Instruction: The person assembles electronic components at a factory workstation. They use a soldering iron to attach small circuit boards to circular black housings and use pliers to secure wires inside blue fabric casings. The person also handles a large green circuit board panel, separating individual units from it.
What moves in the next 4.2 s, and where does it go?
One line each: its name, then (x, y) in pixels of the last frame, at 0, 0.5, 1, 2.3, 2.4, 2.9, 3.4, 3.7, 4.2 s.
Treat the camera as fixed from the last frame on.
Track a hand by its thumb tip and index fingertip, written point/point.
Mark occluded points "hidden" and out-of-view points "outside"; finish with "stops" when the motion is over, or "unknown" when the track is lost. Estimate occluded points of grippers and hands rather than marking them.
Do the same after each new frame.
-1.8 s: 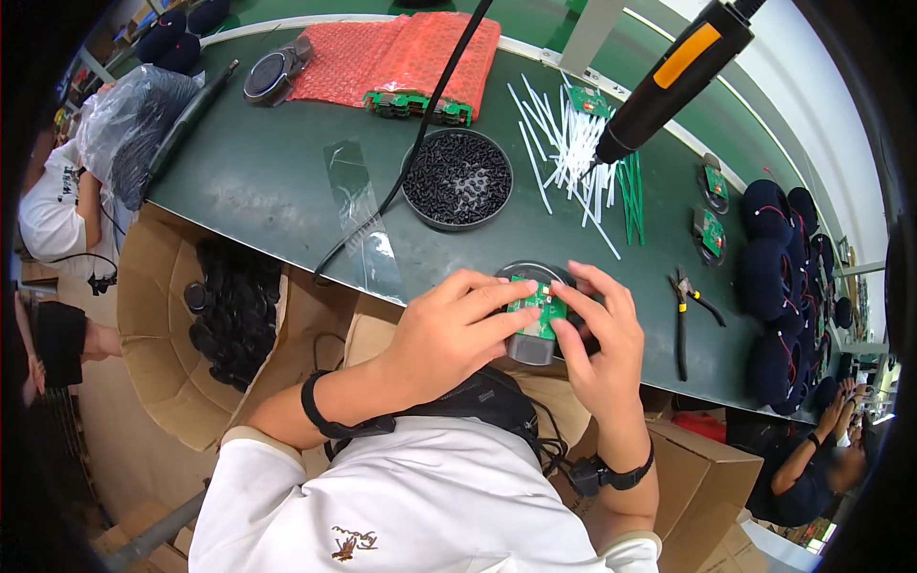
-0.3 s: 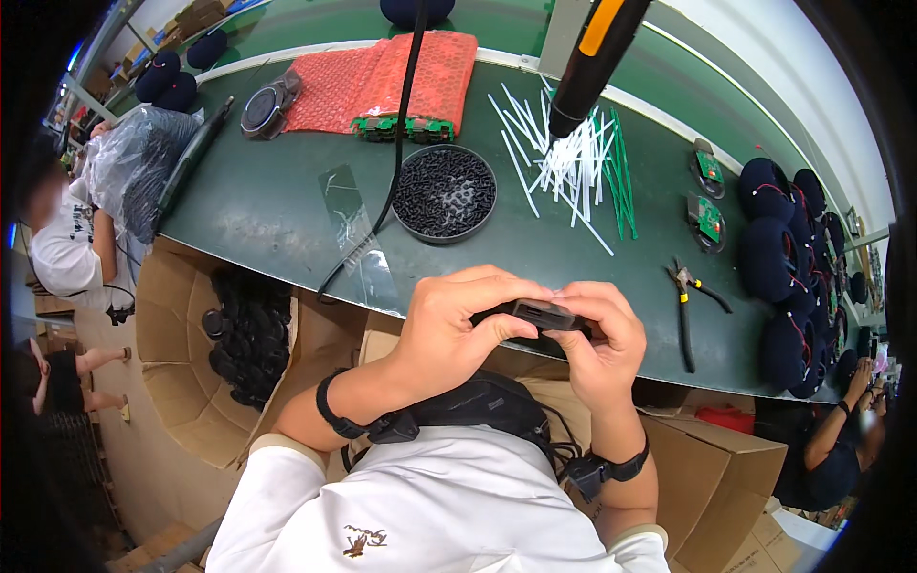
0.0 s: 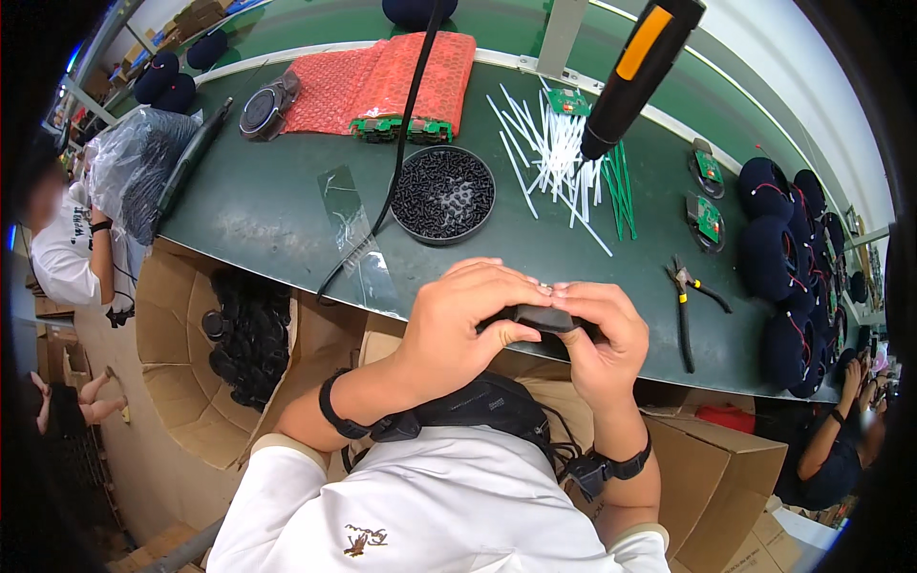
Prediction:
black and orange electric screwdriver: (638, 72) (638, 72) (638, 72) (699, 203) (703, 205) (686, 195) (661, 186) (650, 188) (674, 131)
left hand: (530, 329)/(542, 296) (516, 373)/(530, 319) (502, 315)/(513, 286) (523, 299)/(532, 280) (521, 298)/(529, 281) (528, 302)/(532, 275) (528, 308)/(535, 264) (526, 306)/(533, 262) (524, 364)/(532, 280)
right hand: (550, 322)/(556, 302) (558, 318)/(561, 285) (572, 254)/(592, 205) (612, 163)/(611, 159) (622, 163)/(619, 154) (581, 161)/(591, 155) (554, 171)/(575, 164) (537, 180)/(564, 177) (610, 121)/(628, 100)

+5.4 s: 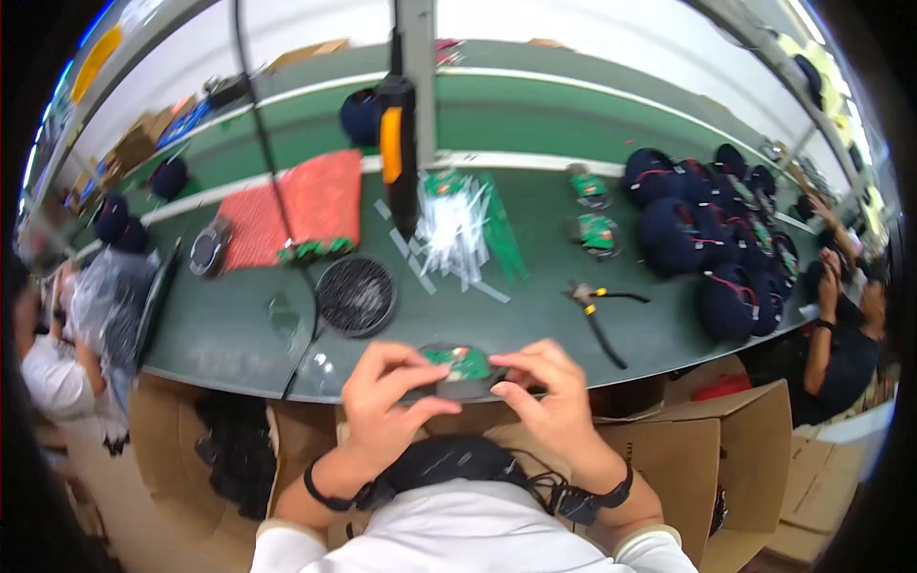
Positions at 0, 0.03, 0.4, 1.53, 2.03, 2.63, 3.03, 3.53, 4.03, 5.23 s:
black housing with fitted circuit board: (458, 370) (460, 367) (515, 373) (588, 225) (575, 162) (576, 171) (572, 173) (596, 174) (817, 305) (811, 301)
black housing with fitted circuit board: (596, 233) (596, 233) (596, 233) (596, 233) (576, 167) (580, 176) (577, 179) (611, 184) (816, 308) hidden
black housing with fitted circuit board: (587, 186) (587, 186) (587, 186) (587, 186) (579, 185) (569, 184) (564, 186) (583, 193) (812, 313) hidden
left hand: (461, 405)/(448, 369) (460, 406)/(447, 371) (473, 396)/(473, 373) (477, 378)/(478, 373) (469, 374)/(471, 369) (467, 371)/(472, 368) (466, 370)/(470, 368) (460, 368)/(465, 364) (453, 371)/(460, 365) (456, 376)/(466, 364)
right hand: (498, 391)/(498, 363) (501, 387)/(499, 360) (545, 379)/(542, 358) (576, 246)/(603, 216) (564, 183)/(592, 158) (571, 198)/(587, 161) (569, 201)/(584, 166) (586, 210)/(609, 172) (809, 310)/(826, 313) (814, 296)/(823, 295)

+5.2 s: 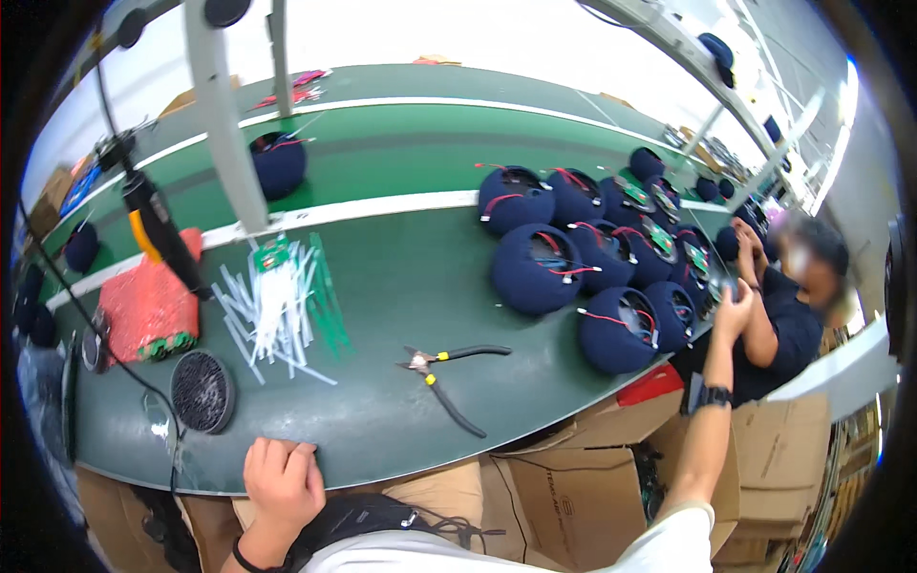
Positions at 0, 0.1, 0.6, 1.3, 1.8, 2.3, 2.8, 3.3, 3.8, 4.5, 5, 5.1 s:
round blue fabric casing: (277, 163) (277, 163) (277, 163) (277, 163) (277, 163) (277, 163) (328, 148) (315, 402) (305, 419) (302, 430) (307, 443) (311, 437)
yellow and black cutting pliers: (437, 370) (437, 370) (437, 370) (437, 370) (437, 370) (437, 370) (437, 370) (437, 370) (437, 389) (391, 418) (407, 403) (433, 356)
white zip tie: hidden hidden hidden (58, 242) (58, 242) (58, 242) (144, 292) (398, 370) (425, 371) (418, 361) (415, 351) (340, 288)
left hand: (305, 461)/(308, 451) (306, 465)/(307, 454) (324, 459)/(320, 450) (131, 337)/(129, 337) (176, 300)/(171, 309) (140, 290)/(139, 279) (180, 459)/(175, 449) (321, 467)/(323, 441) (360, 446)/(347, 400) (364, 450)/(347, 403) (344, 402)/(338, 395) (300, 374)/(300, 373)
right hand: (728, 284)/(740, 280) (716, 272)/(717, 267) (372, 421)/(368, 410) (384, 413)/(380, 408) (274, 391)/(270, 378) (343, 132)/(345, 136) (331, 175)/(336, 136) (350, 486)/(342, 453) (433, 409)/(441, 381) (400, 423)/(388, 401) (410, 401)/(415, 390) (429, 374)/(442, 353)

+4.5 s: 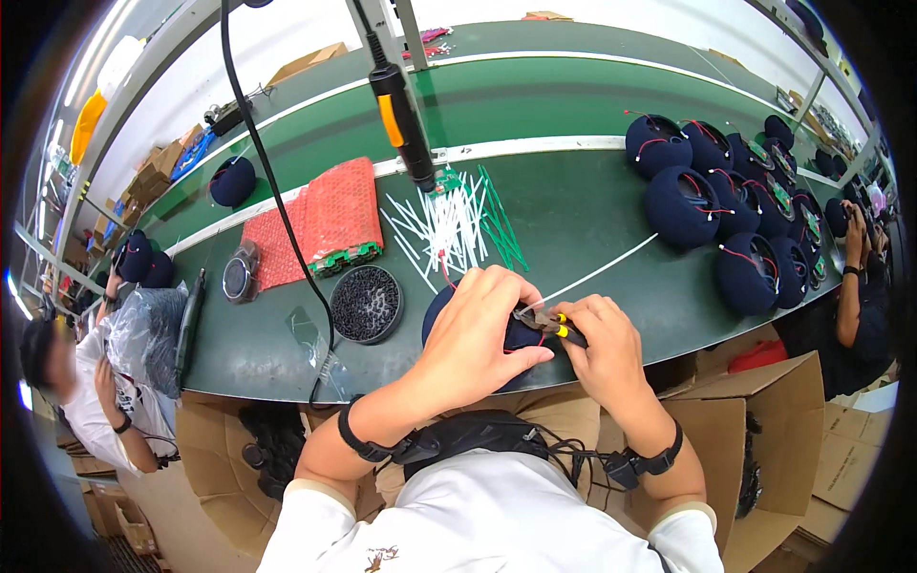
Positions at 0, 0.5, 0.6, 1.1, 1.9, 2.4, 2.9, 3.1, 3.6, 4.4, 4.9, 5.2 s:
round blue fabric casing: (480, 332) (488, 342) (493, 335) (488, 330) (537, 102) (560, 96) stops
round blue fabric casing: (232, 180) (232, 180) (232, 180) (232, 180) (232, 180) (232, 180) (246, 180) (245, 177) (263, 342) (502, 328) stops
yellow and black cutting pliers: (560, 328) (574, 316) (597, 278) (613, 279) (601, 274) (595, 271) (620, 280) (622, 288) (628, 293) (613, 296) (624, 393) (602, 411)
white zip tie: (595, 272) (595, 261) (524, 206) hidden hidden hidden hidden hidden hidden hidden hidden hidden
white zip tie: hidden hidden hidden hidden (272, 130) (272, 130) (267, 134) (241, 152) (219, 291) (594, 285) (604, 350) (627, 316)
left hand: (537, 353)/(532, 304) (530, 302)/(524, 296) (491, 275)/(491, 274) (431, 258)/(419, 230) (432, 375)/(433, 372) (210, 236)/(208, 234) (245, 197)/(236, 171) (249, 196)/(229, 174) (267, 403)/(227, 389) (532, 362)/(538, 304) (543, 350)/(544, 324) (541, 349)/(544, 324)
right hand: (565, 336)/(559, 312) (573, 318)/(580, 306) (589, 296)/(603, 276) (497, 390)/(499, 331) (523, 118)/(544, 89) (567, 297)/(585, 246) (561, 298)/(582, 259) (562, 299)/(586, 260) (625, 307)/(642, 291) (559, 312)/(579, 303) (602, 392)/(612, 361) (594, 401)/(590, 374)

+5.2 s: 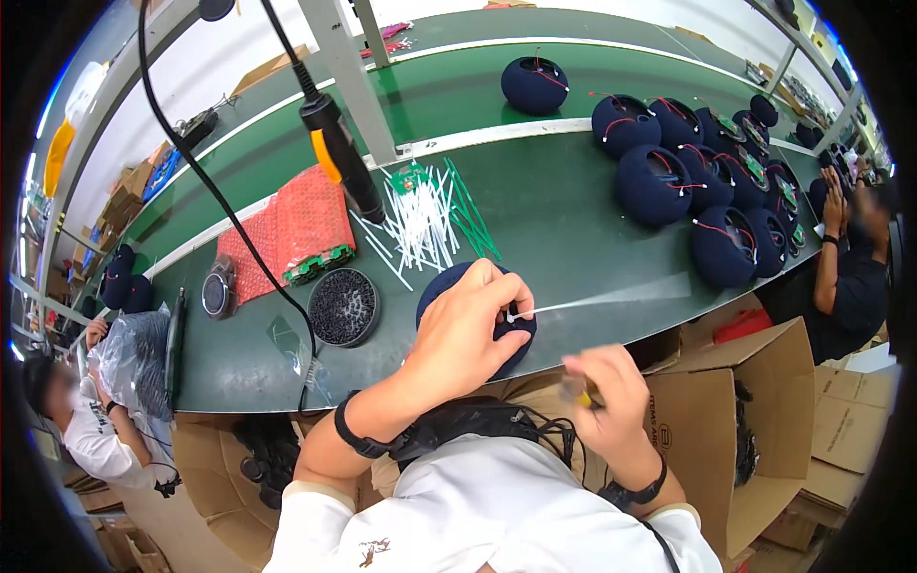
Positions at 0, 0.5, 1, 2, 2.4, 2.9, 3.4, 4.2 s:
round blue fabric casing: (476, 318) (473, 319) (469, 319) (450, 324) (469, 154) (446, 97) (451, 122) (451, 122)
yellow and black cutting pliers: (586, 394) (556, 345) (555, 341) (591, 268) stops
round black plastic housing: (216, 291) (216, 291) (216, 291) (216, 291) (216, 291) (216, 291) (216, 291) (243, 340)
left hand: (519, 337)/(520, 313) (519, 338)/(521, 312) (523, 333)/(522, 314) (421, 294)/(424, 273) (404, 374)/(406, 362) (423, 372)/(421, 361) (232, 310)/(210, 304) (235, 346)/(234, 326)
right hand: (578, 384)/(570, 358) (551, 356)/(552, 328) (552, 351)/(551, 325) (504, 378)/(500, 336) (522, 196)/(531, 150) (477, 93)/(474, 84) (540, 338)/(531, 314) (448, 189)/(446, 177)

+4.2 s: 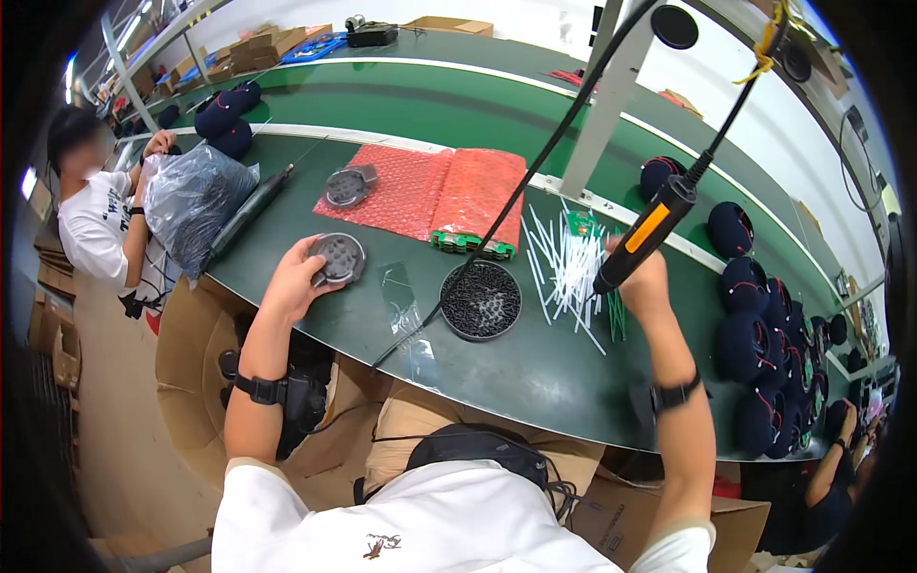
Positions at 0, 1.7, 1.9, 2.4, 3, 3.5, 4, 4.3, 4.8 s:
round black plastic housing: (337, 259) (558, 400) (559, 396) (564, 398) (574, 397) stops
small green circuit board: (582, 223) (583, 382) (582, 388) (568, 397) hidden hidden hidden hidden hidden
left hand: (324, 260)/(331, 239) (539, 449)/(533, 401) (537, 446)/(534, 409) (537, 435)/(562, 394) (568, 409)/(574, 380) (568, 405)/(572, 379) (566, 406)/(570, 381) (567, 403)/(573, 379) (571, 400)/(572, 377)
right hand: (609, 255)/(612, 244) (589, 388)/(601, 369) (588, 393)/(599, 377) (572, 408)/(584, 388) (580, 401)/(588, 383) (577, 402)/(585, 381) (574, 403)/(584, 384) (574, 403)/(584, 385) (577, 396)/(587, 384)

